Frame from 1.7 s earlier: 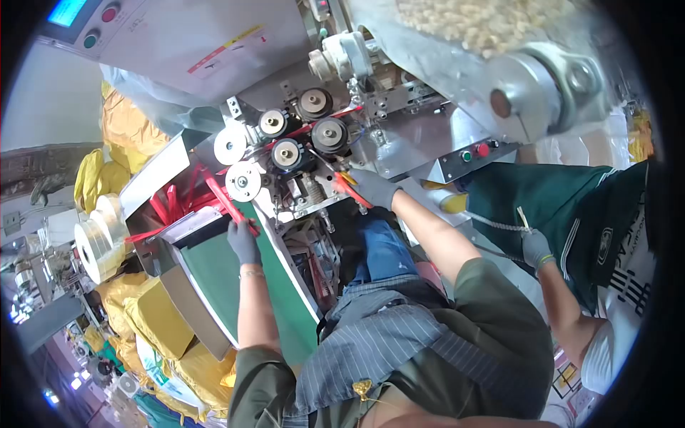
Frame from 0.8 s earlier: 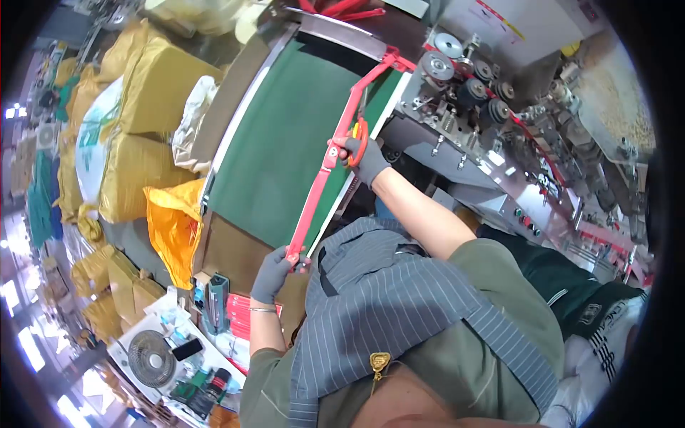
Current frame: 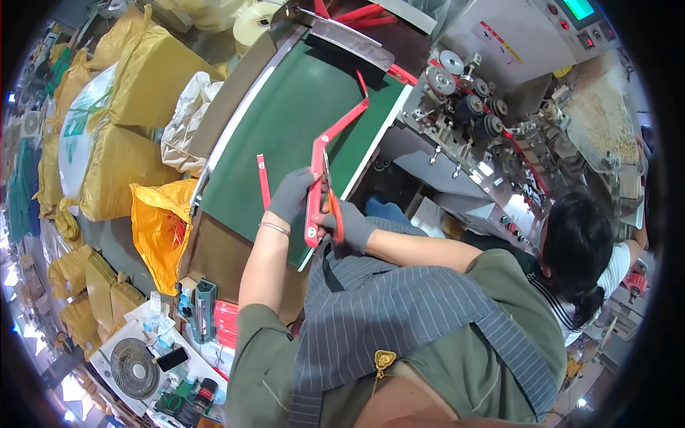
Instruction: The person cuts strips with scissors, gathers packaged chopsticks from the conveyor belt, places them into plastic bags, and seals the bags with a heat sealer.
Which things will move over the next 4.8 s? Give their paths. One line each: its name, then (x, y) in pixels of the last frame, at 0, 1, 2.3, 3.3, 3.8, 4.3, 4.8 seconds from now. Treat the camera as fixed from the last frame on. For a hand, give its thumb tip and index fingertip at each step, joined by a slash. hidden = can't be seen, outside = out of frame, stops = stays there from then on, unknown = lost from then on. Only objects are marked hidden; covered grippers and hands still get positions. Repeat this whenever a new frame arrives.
orange-handled scissors: (332, 198) (350, 161) (327, 223) (354, 146) (355, 203) (353, 211) (367, 234)
strip of linked red chopstick packets: (324, 139) (337, 127) (308, 147) (340, 130) (300, 134) (335, 137) (329, 141)
red chopstick packet: hidden (291, 224) (286, 185) stops
left hand: (316, 169)/(324, 167) (280, 184)/(285, 186) (293, 161)/(299, 165) (324, 198)/(330, 201) (307, 199)/(315, 198) (315, 198)/(321, 187) (266, 179)/(252, 176)
right hand: (315, 212)/(318, 217) (329, 176)/(337, 171) (310, 236)/(316, 226) (329, 160)/(335, 160) (351, 216)/(353, 222) (348, 224)/(350, 224) (357, 247)/(374, 236)

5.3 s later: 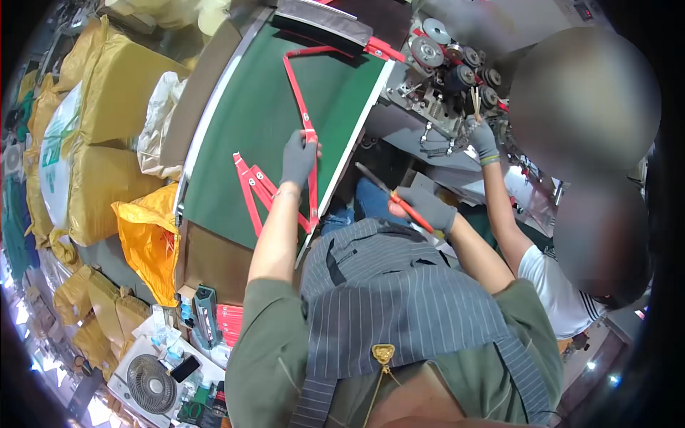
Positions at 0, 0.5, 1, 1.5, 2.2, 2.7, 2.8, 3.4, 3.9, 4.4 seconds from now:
orange-handled scissors: (396, 198) (333, 183) (342, 191) (349, 142) (372, 170) (345, 149) (344, 149) (346, 206) (363, 193) (397, 180)
strip of linked red chopstick packets: (305, 118) (293, 128) (320, 105) (358, 105) (364, 108) (344, 118) (338, 128) (322, 129) (326, 96) (326, 96)
red chopstick packet: hidden hidden hidden (331, 230) (357, 220) hidden hidden hidden hidden hidden
left hand: (314, 136)/(313, 136) (285, 183)/(293, 182) (278, 185)/(284, 188) (352, 199)/(354, 201) (342, 142)/(338, 147) (322, 189)/(326, 188) (314, 194)/(315, 190) (304, 202)/(308, 204) (282, 184)/(255, 179) (309, 136)/(291, 119)
right hand: (390, 209)/(395, 209) (322, 193)/(339, 198) (336, 202)/(352, 203) (334, 149)/(327, 153) (363, 170)/(364, 168) (327, 156)/(325, 163) (332, 158)/(334, 167) (344, 219)/(355, 217) (356, 203)/(369, 206) (392, 182)/(392, 199)

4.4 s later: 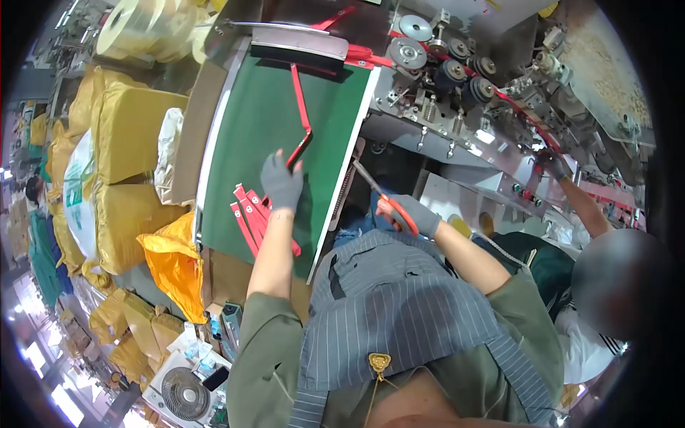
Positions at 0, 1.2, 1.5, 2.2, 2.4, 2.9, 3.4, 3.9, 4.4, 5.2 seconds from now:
orange-handled scissors: (385, 199) (349, 205) (366, 223) (341, 195) (333, 197) (375, 206) (384, 197) (381, 198) (335, 219) (377, 223)
strip of linked red chopstick packets: (306, 123) (306, 123) (306, 123) (312, 126) (303, 130) (313, 119) (313, 119) (306, 135) (309, 147) (339, 103)
red chopstick packet: hidden hidden hidden hidden hidden (280, 225) (237, 222) stops
left hand: (300, 163)/(280, 149) (272, 196)/(265, 186) (316, 134)/(298, 132) (294, 191)/(304, 188) (290, 196)/(300, 194) (284, 228)/(245, 226) (314, 136)/(299, 126) (304, 191)/(309, 186) (289, 215)/(290, 194) (328, 141)/(312, 140)
right hand: (377, 203)/(383, 218) (341, 224)/(364, 209) (356, 236)/(369, 227) (336, 205)/(347, 213) (327, 206)/(340, 210) (364, 213)/(384, 224) (378, 204)/(386, 217) (375, 209)/(379, 210) (328, 235)/(338, 230) (368, 234)/(383, 233)

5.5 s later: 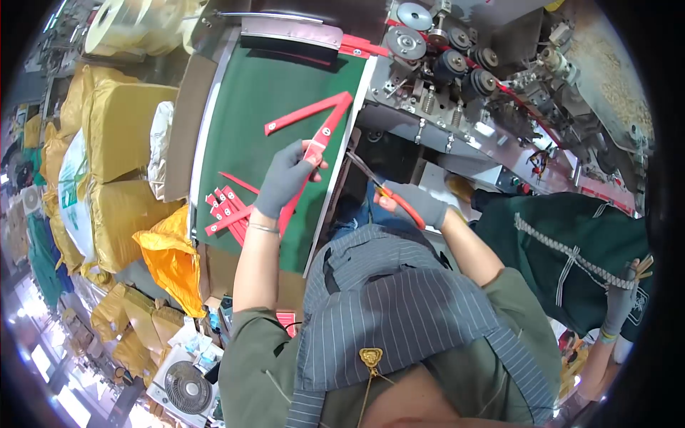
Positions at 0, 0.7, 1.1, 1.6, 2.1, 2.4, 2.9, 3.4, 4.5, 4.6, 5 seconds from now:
orange-handled scissors: (385, 190) (353, 195) (372, 215) (393, 190) (321, 220) (320, 217) (346, 197) (398, 161) (321, 179) (315, 186) (384, 81)
strip of linked red chopstick packets: (334, 118) (302, 144) (302, 144) (299, 190) (268, 225) (265, 230) hidden hidden hidden hidden hidden
red chopstick packet: hidden hidden hidden hidden hidden hidden (257, 168) (288, 149) (279, 276) (273, 285) (215, 294)
left hand: (318, 155)/(324, 148) (287, 192)/(290, 170) (293, 166)/(276, 162) (305, 164)/(311, 157) (269, 231)/(273, 224) (267, 232)/(272, 223) (257, 189)/(242, 191) (282, 180)/(290, 182) (294, 268)/(314, 269) (289, 275)/(312, 277) (216, 283)/(227, 279)
right hand: (378, 202)/(382, 203) (341, 215)/(361, 210) (361, 232)/(375, 227) (387, 204)/(388, 212) (307, 238)/(330, 236) (304, 239)/(331, 236) (332, 217)/(341, 217) (372, 185)/(378, 177) (275, 249)/(297, 232) (267, 257)/(287, 240) (286, 141)/(314, 138)

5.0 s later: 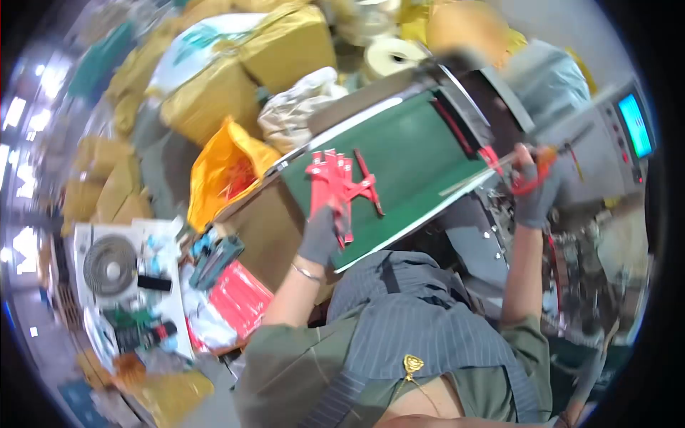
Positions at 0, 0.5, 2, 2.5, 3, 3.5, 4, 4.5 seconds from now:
orange-handled scissors: (544, 163) (477, 193) (511, 298) (536, 303) stops
left hand: (329, 197)/(339, 202) (424, 226)/(429, 219) (592, 217)/(591, 215) (520, 218)/(514, 219) (544, 258)/(540, 260) (549, 253)/(545, 257) (552, 255)/(549, 259) (437, 240)/(433, 247)
right hand: (520, 150)/(528, 157) (475, 189)/(481, 192) (512, 302)/(513, 304) (528, 315)/(528, 316) (512, 316)/(519, 317) (572, 294)/(571, 273) (555, 280)/(552, 268) (482, 318)/(485, 319)

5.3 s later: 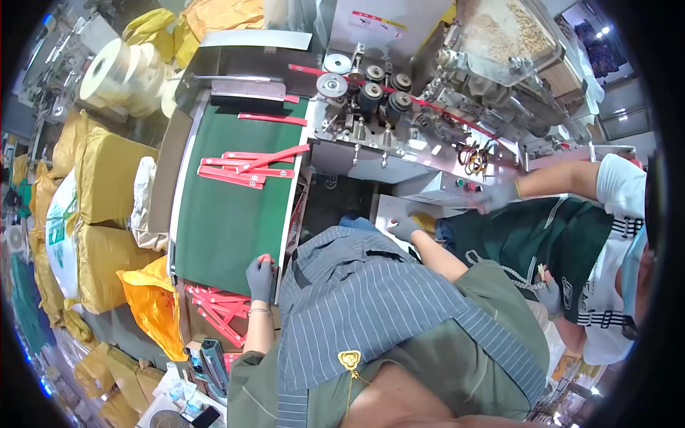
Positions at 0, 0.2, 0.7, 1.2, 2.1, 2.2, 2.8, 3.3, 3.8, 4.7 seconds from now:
red chopstick packet: hidden hidden hidden hidden hidden hidden (263, 423) (258, 406) hidden hidden
clear bags of red chopstick packets: (233, 362) (233, 362) (233, 362) (233, 362) (233, 362) (233, 362) (233, 362) (233, 362) (233, 362) (295, 416)
left hand: (266, 258)/(269, 256) (257, 270)/(260, 267) (312, 350)/(311, 345) (310, 393)/(312, 392) (262, 394)/(261, 394) (263, 401)/(262, 402) (270, 423)/(272, 423) (279, 416)/(276, 410) (266, 358)/(256, 357) (291, 404)/(287, 396)
right hand: (386, 230)/(392, 221) (376, 231)/(380, 223) (293, 226)/(287, 211) (270, 266)/(262, 255) (239, 315)/(234, 310) (254, 323)/(249, 320) (283, 329)/(280, 330) (263, 333)/(259, 331) (237, 329)/(234, 322) (288, 400)/(284, 395)

